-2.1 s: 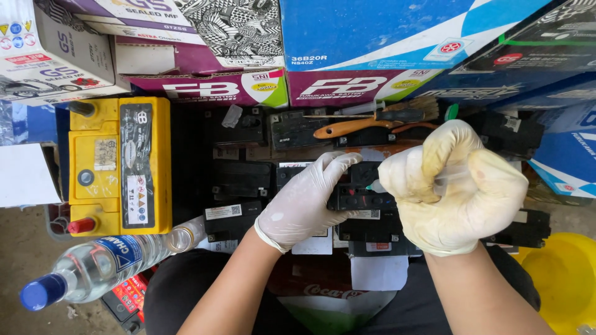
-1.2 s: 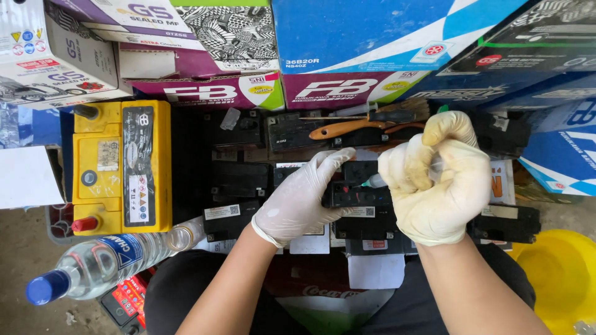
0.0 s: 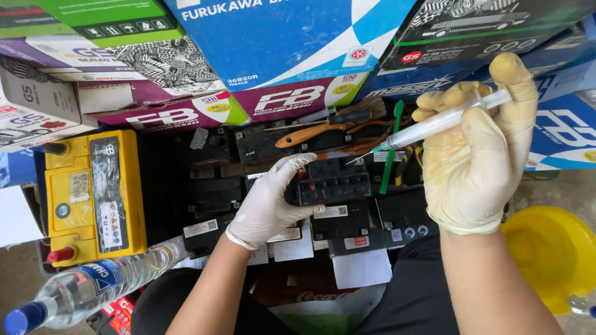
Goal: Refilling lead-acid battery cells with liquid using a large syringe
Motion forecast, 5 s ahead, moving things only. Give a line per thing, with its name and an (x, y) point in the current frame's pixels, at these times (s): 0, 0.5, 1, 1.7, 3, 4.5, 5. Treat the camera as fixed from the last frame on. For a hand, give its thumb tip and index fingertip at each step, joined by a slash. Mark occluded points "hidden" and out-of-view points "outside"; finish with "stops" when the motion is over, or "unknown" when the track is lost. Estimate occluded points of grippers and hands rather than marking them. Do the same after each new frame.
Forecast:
large clear syringe with green needle hub: (443, 121) (440, 114) (519, 137) (526, 235) (449, 219) (440, 225) (437, 226)
left hand: (320, 213)/(314, 157) (322, 212)/(315, 156) (331, 216)/(300, 145) (506, 267)/(503, 244) (444, 226)/(426, 230) (428, 231)/(414, 233) (432, 233)/(415, 237)
right hand: (468, 112)/(507, 61) (465, 111)/(515, 58) (523, 145)/outside (502, 248)/(512, 233) (437, 230)/(440, 217) (425, 233)/(430, 222) (423, 233)/(426, 223)

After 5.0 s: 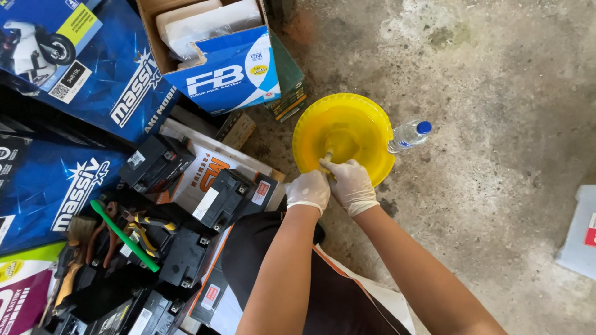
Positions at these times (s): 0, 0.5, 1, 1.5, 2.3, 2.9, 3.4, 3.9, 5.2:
right hand: (327, 175)/(322, 164) (331, 171)/(328, 158) (336, 167)/(334, 156) (336, 167)/(341, 149) (337, 167)/(354, 149) stops

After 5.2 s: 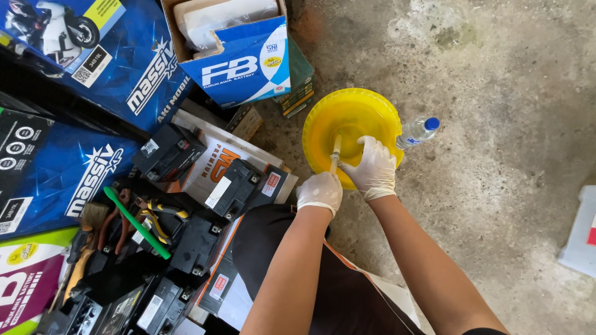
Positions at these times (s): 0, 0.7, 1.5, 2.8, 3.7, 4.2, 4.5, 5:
large clear syringe with green needle hub: (335, 156) (336, 155) (345, 161) outside outside outside outside outside
left hand: (333, 178)/(330, 191) (334, 177)/(330, 191) (348, 178)/(338, 190) outside outside outside outside outside
right hand: (337, 165)/(360, 143) (340, 166)/(366, 126) (343, 165)/(339, 154) outside outside outside outside outside

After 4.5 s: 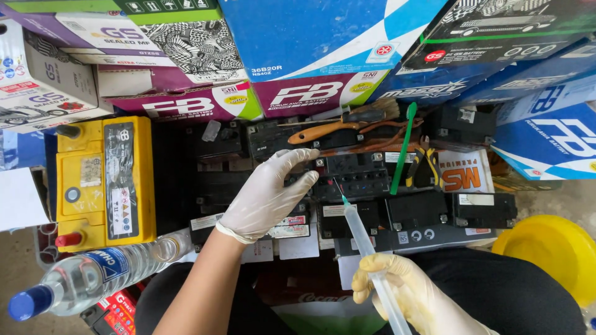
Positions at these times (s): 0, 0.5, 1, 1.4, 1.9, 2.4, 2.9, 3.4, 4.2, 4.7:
large clear syringe with green needle hub: (372, 265) (378, 256) (384, 243) (385, 240) (388, 238) (389, 238) stops
right hand: (383, 297)/(367, 267) (392, 285)/(372, 258) (397, 262)/(372, 238) (400, 272)/(365, 233) (404, 261)/(370, 234) (406, 255)/(373, 233) (406, 260)/(373, 232) (408, 256)/(374, 232) (408, 249)/(375, 229) (410, 241)/(375, 226)

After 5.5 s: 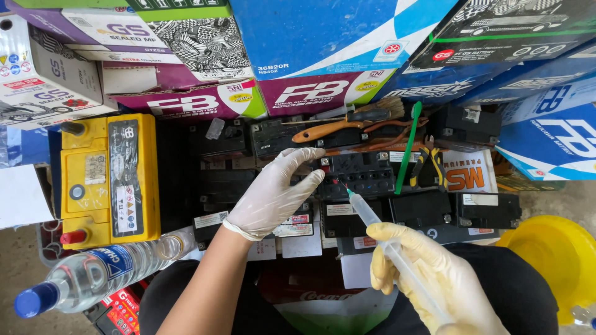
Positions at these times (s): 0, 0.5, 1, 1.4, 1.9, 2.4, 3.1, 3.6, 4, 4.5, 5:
large clear syringe with green needle hub: (395, 253) (402, 243) (418, 219) (419, 220) (419, 221) (421, 221) (422, 221) (416, 223) (415, 222) stops
right hand: (436, 319)/(371, 234) (469, 300)/(382, 224) (508, 247)/(406, 202) (509, 244)/(402, 202) (508, 244)/(401, 204) (510, 240)/(401, 204) (506, 236)/(405, 207) (496, 245)/(402, 210) (486, 246)/(400, 210) (484, 247)/(400, 211) (481, 243)/(398, 210)

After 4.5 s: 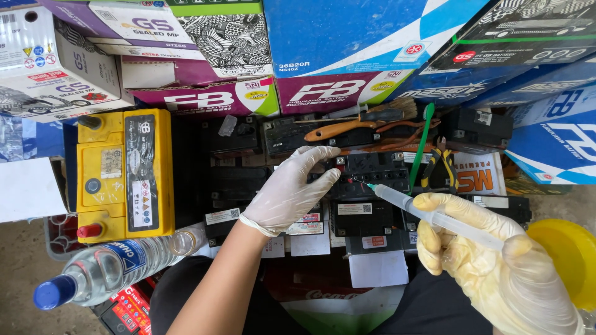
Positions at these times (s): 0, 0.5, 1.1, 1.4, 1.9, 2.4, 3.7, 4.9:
large clear syringe with green needle hub: (435, 217) (433, 216) (431, 215) (429, 215) (427, 213) (422, 225) (421, 225) (416, 220)
right hand: (511, 240)/(418, 206) (508, 236)/(417, 205) (496, 234)/(416, 202) (496, 235)/(417, 204) (493, 230)/(416, 204) (495, 263)/(403, 208) (477, 253)/(403, 213) (472, 242)/(406, 212)

